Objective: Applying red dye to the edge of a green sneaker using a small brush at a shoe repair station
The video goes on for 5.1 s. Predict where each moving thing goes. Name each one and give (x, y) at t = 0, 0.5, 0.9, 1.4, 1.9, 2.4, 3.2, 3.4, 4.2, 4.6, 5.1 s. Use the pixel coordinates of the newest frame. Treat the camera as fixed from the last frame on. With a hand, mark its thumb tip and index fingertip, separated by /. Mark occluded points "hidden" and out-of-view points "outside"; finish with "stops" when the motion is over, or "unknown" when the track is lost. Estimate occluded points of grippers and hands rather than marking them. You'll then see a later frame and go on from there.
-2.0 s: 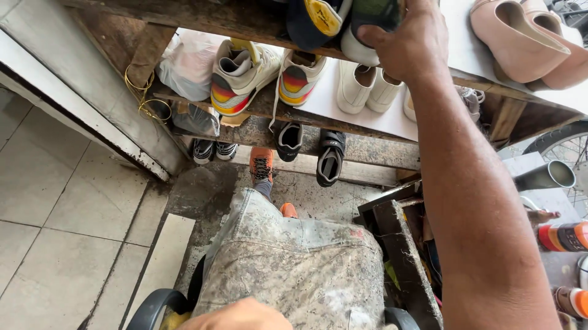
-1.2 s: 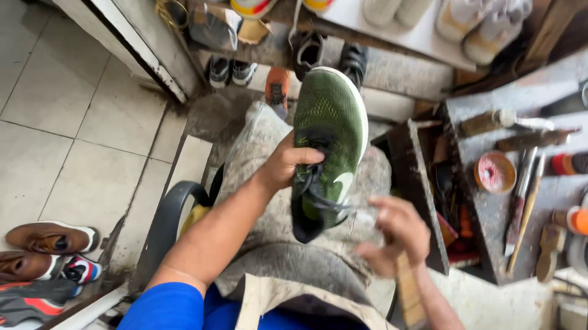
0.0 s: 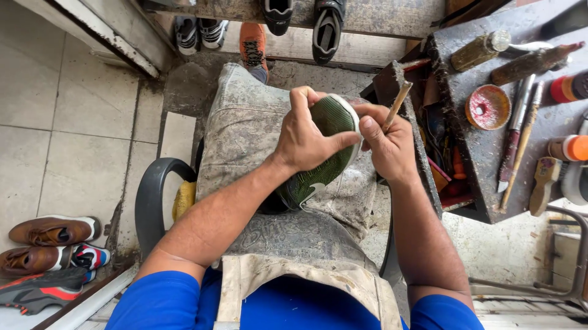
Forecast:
green knit sneaker with white sole: (320, 154) (338, 160) (326, 164) (342, 153) (326, 132) (320, 130) (315, 133) (314, 133) (319, 131) stops
thin wooden-handled dye brush: (390, 117) (406, 123) (407, 116) (575, 152) (535, 121) (544, 138) (440, 141) (432, 141) (436, 140) (434, 144) (546, 120)
left hand: (357, 139)/(315, 101) (374, 153)/(342, 118) (363, 122)/(353, 112) (389, 141)/(395, 124) (391, 130)/(373, 130) (384, 127)/(368, 121) (379, 131)/(359, 117) (378, 131)/(360, 117) (377, 128)/(364, 117) (376, 127)/(366, 116) (386, 132)/(362, 115)
right hand: (360, 117)/(351, 110) (384, 114)/(371, 121) (380, 114)/(369, 124) (542, 119)/(512, 128) (504, 111)/(502, 106) (521, 117)/(527, 128) (403, 124)/(410, 126) (398, 124)/(403, 127) (400, 124)/(401, 127) (401, 130)/(400, 130) (511, 110)/(508, 105)

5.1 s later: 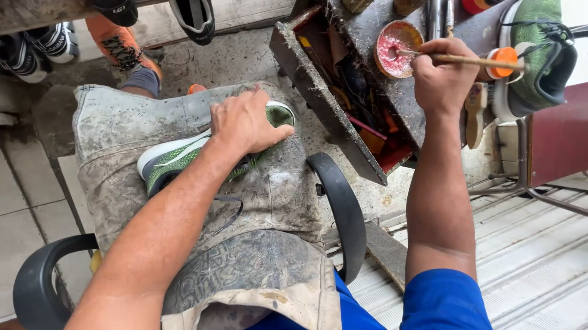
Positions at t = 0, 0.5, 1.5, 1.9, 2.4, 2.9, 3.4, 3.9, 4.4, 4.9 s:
thin wooden-handled dye brush: (459, 60) (463, 69) (345, 124) (346, 126) (346, 127) (349, 133) (344, 133) (338, 117) (353, 126) (469, 58)
left hand: (294, 127)/(262, 111) (285, 131)/(260, 113) (279, 129)/(264, 113) (279, 129)/(264, 113) (278, 130)/(263, 112) (279, 129)/(263, 111) (279, 130)/(262, 110) (284, 136)/(260, 113) (282, 134)/(261, 108) (278, 140)/(264, 102)
right hand: (421, 56)/(416, 51) (431, 56)/(440, 59) (299, 113)/(304, 115) (302, 114)/(305, 120) (301, 117)/(303, 124) (303, 123)/(306, 127) (300, 118)/(304, 124) (291, 111)/(295, 116) (313, 126)/(313, 129) (424, 60)/(423, 54)

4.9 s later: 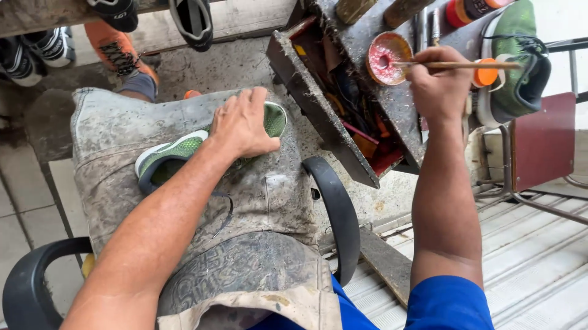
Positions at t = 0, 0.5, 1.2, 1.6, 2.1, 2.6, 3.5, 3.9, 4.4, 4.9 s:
green knit sneaker with white sole: (211, 149) (251, 156) (259, 153) stops
thin wooden-handled dye brush: (456, 65) (468, 68) (377, 142) (356, 144) (356, 147) (341, 152) (354, 150) (345, 154) (343, 157) (341, 146)
left hand: (276, 142)/(262, 105) (290, 140)/(261, 101) (284, 133)/(271, 135) (284, 133)/(272, 134) (284, 132)/(272, 134) (285, 133)/(274, 135) (285, 133)/(272, 135) stops
right hand: (414, 67)/(413, 62) (433, 55)/(440, 64) (327, 131)/(336, 129) (311, 126)/(317, 128) (313, 130)/(316, 135) (307, 129)/(308, 136) (310, 132)/(314, 138) (304, 138)/(309, 145) (306, 140)/(310, 147) (305, 125)/(309, 130)

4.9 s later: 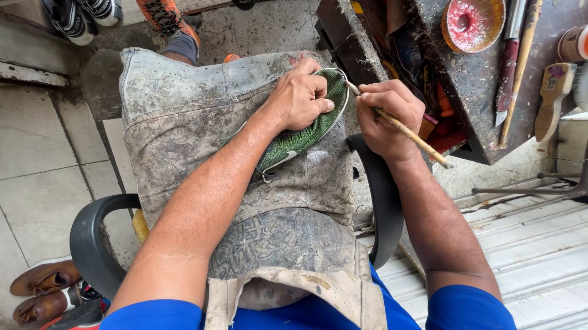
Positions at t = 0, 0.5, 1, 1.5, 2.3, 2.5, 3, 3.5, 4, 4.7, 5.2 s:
green knit sneaker with white sole: (301, 126) (296, 129) (297, 127) (289, 138) (282, 126) (281, 129) (287, 130) stops
thin wooden-handled dye brush: (398, 125) (400, 114) (390, 135) (366, 91) (571, 74) (583, 35) (563, 39) (444, 114) (385, 111) (376, 111) (379, 114)
left hand: (330, 107)/(314, 105) (331, 105)/(318, 110) (330, 104)/(315, 107) (313, 125)/(292, 120) (295, 101)/(286, 106) (295, 105)/(283, 110) (301, 111)/(288, 111) stops
right hand: (358, 97)/(362, 103) (357, 89)/(359, 97) (348, 128)/(350, 132) (331, 127)/(317, 106) (515, 46)/(495, 60) (517, 35)/(519, 26) (518, 26)/(534, 19) (401, 92)/(404, 93) (338, 105)/(342, 103) (332, 107)/(331, 112) (332, 110)/(336, 115)

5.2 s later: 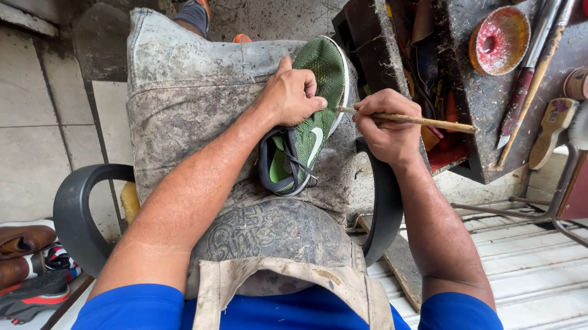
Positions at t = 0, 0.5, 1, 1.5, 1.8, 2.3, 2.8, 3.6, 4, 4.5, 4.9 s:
thin wooden-handled dye brush: (405, 119) (402, 123) (398, 141) (491, 129) outside (578, 68) (508, 130) (401, 146) (403, 140) (394, 127) (392, 141)
left hand: (323, 104)/(308, 99) (324, 105)/(308, 99) (323, 105)/(308, 100) (336, 125)/(310, 99) (319, 126)/(303, 104) (317, 130)/(301, 118) (318, 125)/(314, 124) (315, 128)/(319, 116) (309, 127)/(315, 117) (314, 120)/(315, 117) (306, 125)/(312, 116)
right hand: (358, 107)/(363, 113) (358, 104)/(357, 111) (364, 110)/(361, 116) (421, 112)/(427, 116) (535, 70)/(541, 58) (536, 50)/(555, 47) (504, 101)/(498, 106) (359, 131)/(357, 135) (356, 128)/(355, 134) (355, 124)/(357, 127) (363, 117)/(363, 125)

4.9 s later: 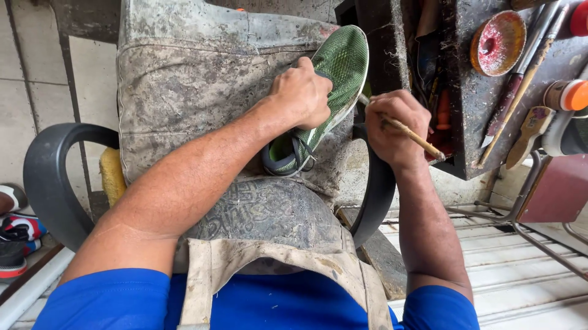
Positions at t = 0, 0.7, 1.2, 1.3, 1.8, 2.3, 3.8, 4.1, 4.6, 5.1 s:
green knit sneaker with white sole: (319, 101) (319, 101) (311, 91) (271, 79) (291, 76) (311, 101) (324, 101) stops
thin wooden-handled dye brush: (401, 126) (399, 129) (441, 159) (483, 156) outside (572, 68) (418, 131) (409, 133) (397, 120) (404, 108)
left hand: (313, 106)/(319, 98) (331, 113)/(326, 95) (314, 101)/(299, 91) (299, 97)/(285, 85) (291, 79)/(279, 71) (322, 127)/(305, 89) (323, 128)/(321, 100) stops
right hand: (374, 101)/(374, 108) (354, 121)/(357, 123) (373, 148)/(378, 150) (424, 139)/(441, 139) (536, 72)/(544, 66) (525, 53)/(534, 51) (361, 121)/(361, 124) (349, 134)/(353, 136) (350, 120)/(352, 123) (370, 97)/(369, 101)

